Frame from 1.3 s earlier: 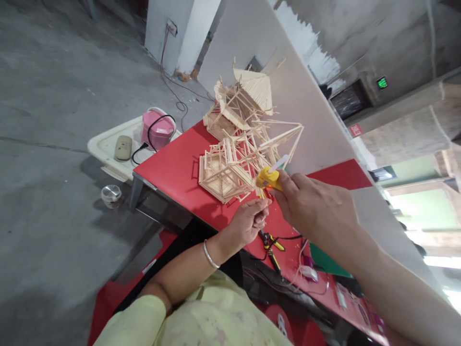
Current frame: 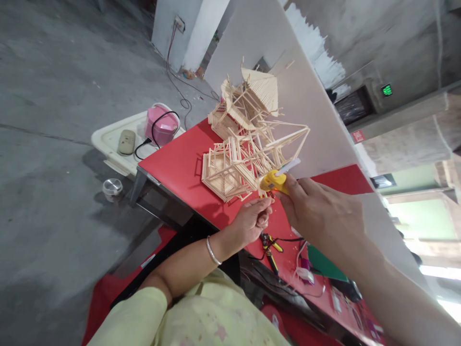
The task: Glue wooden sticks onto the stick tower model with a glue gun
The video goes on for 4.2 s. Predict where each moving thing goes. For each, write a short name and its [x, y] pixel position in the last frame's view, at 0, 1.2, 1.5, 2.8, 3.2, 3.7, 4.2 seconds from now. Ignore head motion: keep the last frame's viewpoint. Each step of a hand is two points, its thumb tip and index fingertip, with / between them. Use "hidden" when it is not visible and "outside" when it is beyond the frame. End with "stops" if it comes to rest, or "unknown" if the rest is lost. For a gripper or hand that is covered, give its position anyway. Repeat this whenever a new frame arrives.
yellow hot glue gun: [273, 181] [289, 175] [313, 185] [285, 193] [263, 207] [277, 209] [277, 209]
right hand: [287, 192]/[287, 179] [295, 189]/[304, 174] [314, 195]/[316, 208] [293, 201]/[284, 210] [272, 208]/[264, 216] [288, 205]/[285, 199] [270, 198]/[265, 199]

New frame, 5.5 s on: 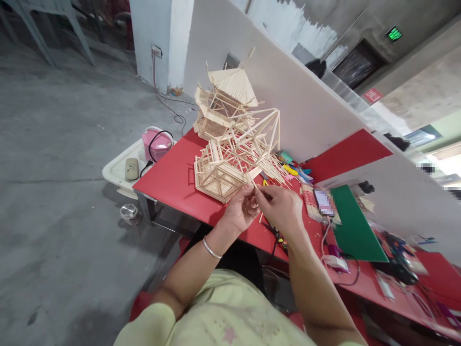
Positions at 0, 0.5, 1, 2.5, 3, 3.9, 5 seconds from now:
yellow hot glue gun: [270, 199] [270, 199] [270, 199] [264, 201] [271, 197] [267, 189] [266, 189]
left hand: [255, 187]/[257, 187] [254, 182]/[256, 184] [255, 183]/[254, 187] [257, 197]/[267, 188] [254, 195]/[265, 189] [254, 190]/[258, 186] [253, 192]/[261, 186]
right hand: [257, 191]/[257, 198] [256, 192]/[258, 200] [257, 193]/[253, 190] [273, 210]/[271, 209] [282, 206]/[278, 204] [280, 196]/[275, 203] [279, 197]/[275, 204]

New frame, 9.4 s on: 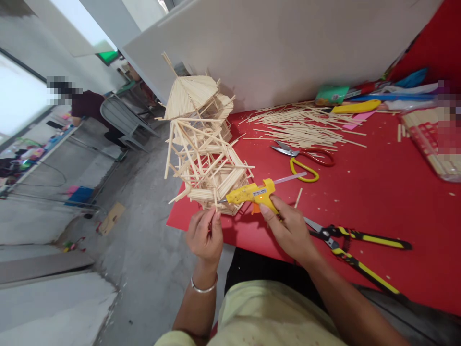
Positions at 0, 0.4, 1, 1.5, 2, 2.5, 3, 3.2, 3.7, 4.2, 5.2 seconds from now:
yellow hot glue gun: [255, 194] [259, 196] [257, 194] [255, 195] [268, 191] [301, 192] stops
short wooden stick: [215, 200] [216, 199] [217, 200] [216, 200] [219, 201] [220, 202] [221, 205] [224, 204] [227, 199] [230, 198] [222, 195]
left hand: [217, 213]/[216, 208] [216, 213]/[216, 207] [219, 213]/[217, 208] [217, 212]/[214, 208] [221, 214]/[219, 209] [223, 213]/[220, 209] [226, 222]/[213, 210] [214, 216]/[222, 216] [222, 204]/[235, 202] [223, 200]/[232, 200] [218, 195]/[225, 196]
right hand: [262, 206]/[265, 213] [266, 210]/[268, 215] [264, 207]/[267, 213] [262, 207]/[264, 212] [273, 204]/[273, 209] [302, 199]/[303, 202] [261, 216]/[256, 208] [229, 226]/[226, 216] [218, 231]/[226, 218] [217, 229]/[218, 219] [213, 213]/[211, 199]

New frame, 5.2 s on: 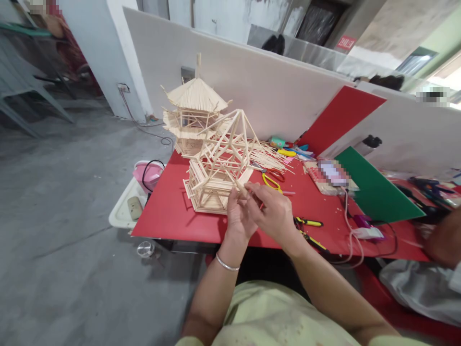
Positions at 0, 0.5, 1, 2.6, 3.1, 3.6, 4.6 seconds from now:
yellow hot glue gun: [274, 194] [274, 194] [274, 194] [274, 194] [274, 194] [272, 194] [305, 189]
stick tower model with open roof frame: [221, 168] [221, 168] [221, 168] [221, 168] [221, 168] [220, 166] [238, 156]
right hand: [249, 197]/[245, 186] [250, 196]/[243, 186] [250, 198]/[241, 188] [248, 198]/[241, 189] [288, 189]/[282, 181] [285, 203]/[284, 201] [316, 202]/[309, 199]

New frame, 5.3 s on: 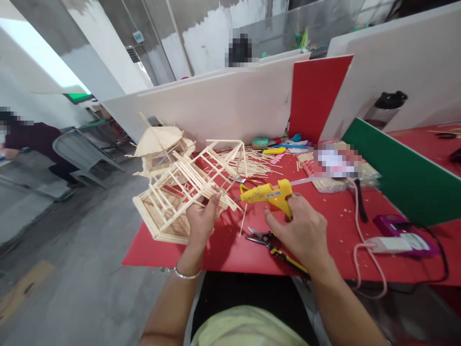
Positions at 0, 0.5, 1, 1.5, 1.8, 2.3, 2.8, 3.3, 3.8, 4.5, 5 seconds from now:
yellow hot glue gun: [270, 194] [254, 196] [246, 197] [247, 197] [250, 199] [252, 204] [248, 200] [249, 203] [256, 208] [250, 210] [250, 216]
stick tower model with open roof frame: [187, 190] [182, 195] [178, 199] [180, 199] [178, 198] [176, 200] [177, 203] [175, 203] [176, 202] [172, 206] [165, 212]
left hand: [219, 193]/[216, 189] [219, 201]/[218, 198] [213, 201]/[214, 202] [215, 201]/[215, 202] [213, 200]/[213, 202] [212, 200]/[212, 203] [213, 203]/[213, 207] [211, 203]/[211, 204] [205, 201]/[206, 199] [201, 207]/[203, 203] [194, 216]/[197, 212]
right hand: [269, 207]/[280, 207] [255, 207]/[264, 201] [252, 207]/[257, 202] [253, 207]/[258, 203] [256, 211]/[261, 206] [260, 215]/[263, 211] [255, 210]/[258, 206] [257, 214]/[260, 211] [260, 218]/[267, 217] [256, 222]/[262, 218] [255, 232]/[263, 229]

